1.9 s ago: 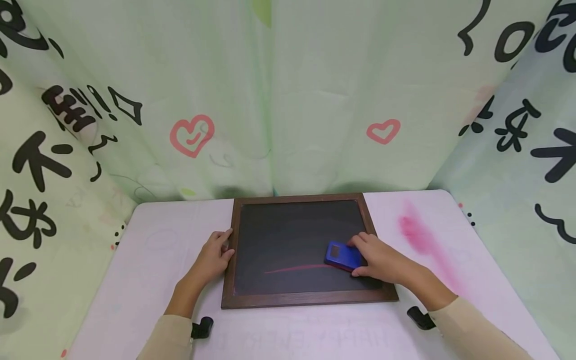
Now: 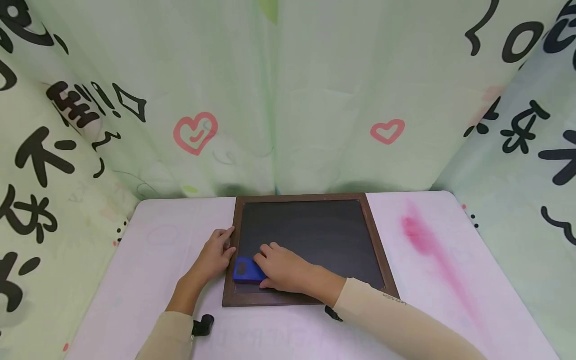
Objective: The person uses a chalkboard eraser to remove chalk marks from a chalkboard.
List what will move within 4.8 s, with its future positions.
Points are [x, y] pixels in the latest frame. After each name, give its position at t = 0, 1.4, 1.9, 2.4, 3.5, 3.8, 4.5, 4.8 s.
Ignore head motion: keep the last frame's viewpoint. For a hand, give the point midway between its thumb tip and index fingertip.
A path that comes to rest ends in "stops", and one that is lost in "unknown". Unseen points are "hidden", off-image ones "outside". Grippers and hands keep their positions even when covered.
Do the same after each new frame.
blue chalkboard eraser: [253, 271] [311, 267] [348, 265] [353, 264] [266, 269] [252, 273] [286, 268] [308, 265]
right hand: [267, 270] [323, 266] [358, 265] [363, 264] [277, 267] [265, 272] [297, 265] [319, 262]

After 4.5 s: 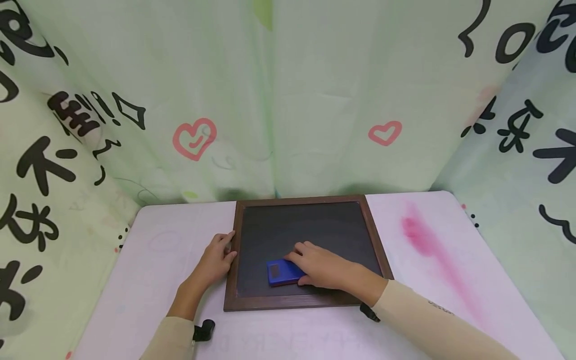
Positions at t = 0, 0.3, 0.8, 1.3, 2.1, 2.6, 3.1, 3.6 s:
blue chalkboard eraser: [287, 271] [309, 268] [346, 263] [353, 259] [363, 228] [391, 214] [415, 224] [416, 228]
right hand: [298, 268] [320, 265] [355, 261] [363, 257] [372, 229] [400, 218] [426, 227] [425, 228]

